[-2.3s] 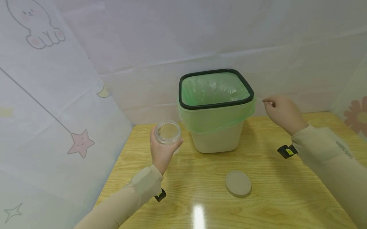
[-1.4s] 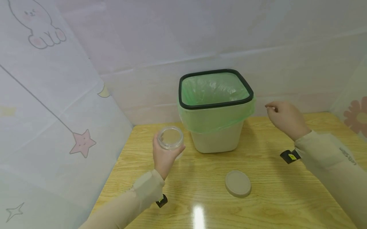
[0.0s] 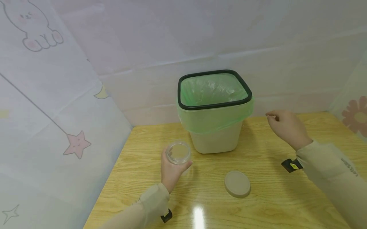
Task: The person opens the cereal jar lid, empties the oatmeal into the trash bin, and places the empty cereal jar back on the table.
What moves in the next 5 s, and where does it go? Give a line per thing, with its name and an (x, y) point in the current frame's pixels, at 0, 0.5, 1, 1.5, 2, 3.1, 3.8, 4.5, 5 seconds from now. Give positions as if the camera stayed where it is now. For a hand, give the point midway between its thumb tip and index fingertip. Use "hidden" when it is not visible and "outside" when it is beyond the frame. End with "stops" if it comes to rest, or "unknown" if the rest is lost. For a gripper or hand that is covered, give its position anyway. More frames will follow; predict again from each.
clear empty cereal jar: (179, 155) (183, 160) (187, 163) (189, 166) stops
left hand: (184, 154) (188, 158) (191, 161) (193, 164) stops
right hand: (272, 115) (271, 120) (271, 123) (270, 125) (268, 132) (262, 146) (256, 155) (249, 166) (244, 172)

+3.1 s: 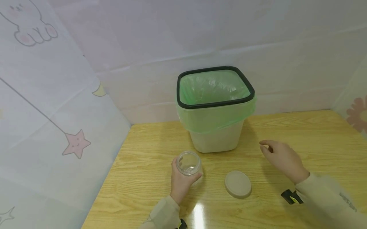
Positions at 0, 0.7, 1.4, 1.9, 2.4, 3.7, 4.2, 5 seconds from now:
round beige jar lid: (238, 184) (238, 184) (238, 184) (238, 184) (238, 184) (238, 184) (235, 182) (230, 173)
right hand: (265, 146) (258, 155) (251, 166) (245, 173) (240, 181) (235, 187) (232, 183) (227, 173)

